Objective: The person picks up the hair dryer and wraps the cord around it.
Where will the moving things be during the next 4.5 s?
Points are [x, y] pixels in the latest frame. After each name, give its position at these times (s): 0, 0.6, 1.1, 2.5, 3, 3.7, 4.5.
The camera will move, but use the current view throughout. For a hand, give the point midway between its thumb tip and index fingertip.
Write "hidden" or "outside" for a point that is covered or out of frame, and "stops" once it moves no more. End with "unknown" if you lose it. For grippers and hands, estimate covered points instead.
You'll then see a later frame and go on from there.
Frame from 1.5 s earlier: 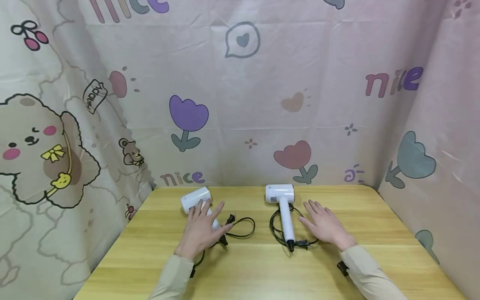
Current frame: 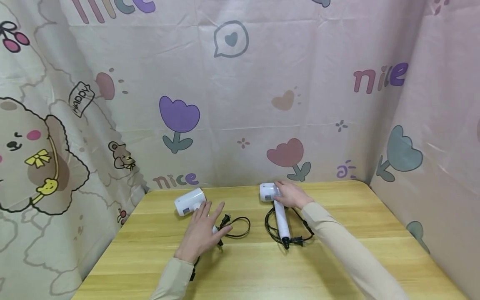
white hair dryer with black cord: [279, 208] [279, 208] [283, 211] [302, 207] [302, 201] [302, 187] [304, 194]
left hand: [221, 216] [224, 217] [234, 220] [262, 212] [255, 196] [266, 204] [271, 193]
right hand: [271, 190] [270, 191] [274, 194] [306, 195] [312, 189] [320, 177] [314, 183]

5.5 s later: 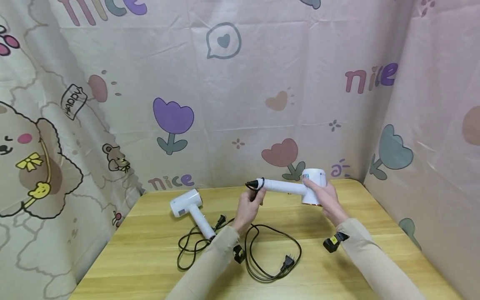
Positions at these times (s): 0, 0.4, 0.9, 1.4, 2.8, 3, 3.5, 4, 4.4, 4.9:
white hair dryer with black cord: [296, 188] [296, 186] [298, 179] [302, 178] [307, 183] [306, 180] [310, 178] [308, 183] [307, 188] [310, 193]
left hand: [260, 196] [254, 196] [258, 189] [260, 190] [261, 189] [264, 190] [268, 200] [265, 193] [262, 186] [258, 184]
right hand: [306, 181] [309, 176] [314, 170] [318, 164] [321, 174] [321, 173] [329, 168] [325, 168] [319, 171] [323, 176]

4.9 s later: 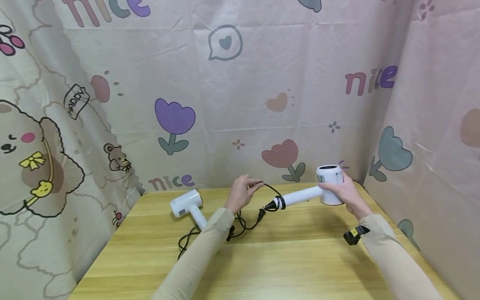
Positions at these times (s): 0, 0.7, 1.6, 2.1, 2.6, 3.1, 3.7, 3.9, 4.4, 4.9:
white hair dryer with black cord: [311, 193] [312, 185] [307, 185] [303, 187] [306, 192] [306, 195] [311, 195] [312, 193] [313, 182] [309, 183]
left hand: [259, 185] [259, 197] [268, 203] [263, 200] [263, 197] [259, 187] [250, 187] [253, 191] [263, 203] [270, 208]

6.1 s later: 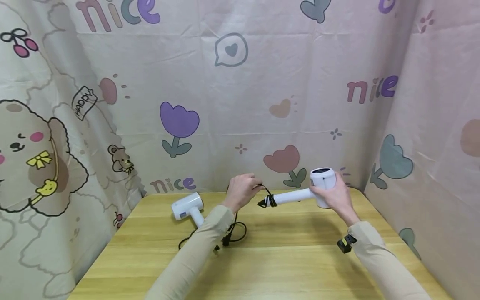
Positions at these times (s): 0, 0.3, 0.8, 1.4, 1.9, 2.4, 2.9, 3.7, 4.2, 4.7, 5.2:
left hand: [259, 189] [254, 185] [248, 177] [245, 189] [255, 208] [264, 215] [265, 210] [264, 195] [258, 188] [257, 179] [257, 177]
right hand: [318, 180] [317, 185] [315, 187] [317, 190] [323, 187] [323, 188] [326, 180] [318, 180] [312, 184] stops

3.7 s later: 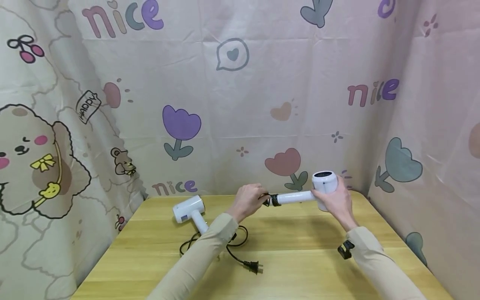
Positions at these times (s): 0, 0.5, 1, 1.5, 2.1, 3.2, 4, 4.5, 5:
white hair dryer with black cord: [305, 196] [301, 202] [303, 199] [305, 201] [309, 200] [308, 184] [301, 189] [302, 197] [303, 201]
left hand: [266, 198] [259, 191] [258, 182] [259, 180] [254, 190] [271, 202] [263, 188] [258, 184] [254, 180]

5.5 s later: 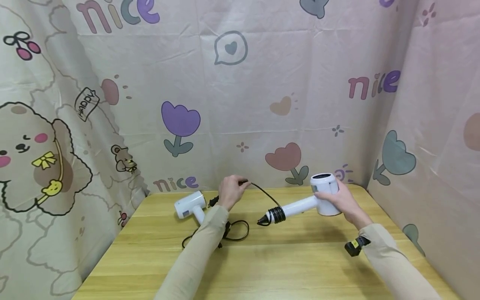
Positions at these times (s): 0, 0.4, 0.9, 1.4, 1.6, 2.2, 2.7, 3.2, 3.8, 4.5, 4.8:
white hair dryer with black cord: [307, 203] [309, 197] [311, 185] [308, 183] [307, 186] [301, 193] [302, 200] [305, 204] [309, 190] [309, 192] [305, 197]
left hand: [246, 183] [254, 197] [261, 208] [269, 211] [268, 210] [261, 193] [256, 186] [250, 182] [261, 200] [276, 214] [273, 197]
right hand: [317, 188] [320, 184] [325, 178] [327, 175] [324, 175] [314, 179] [312, 184] [314, 187] [321, 182] [325, 181] [318, 185]

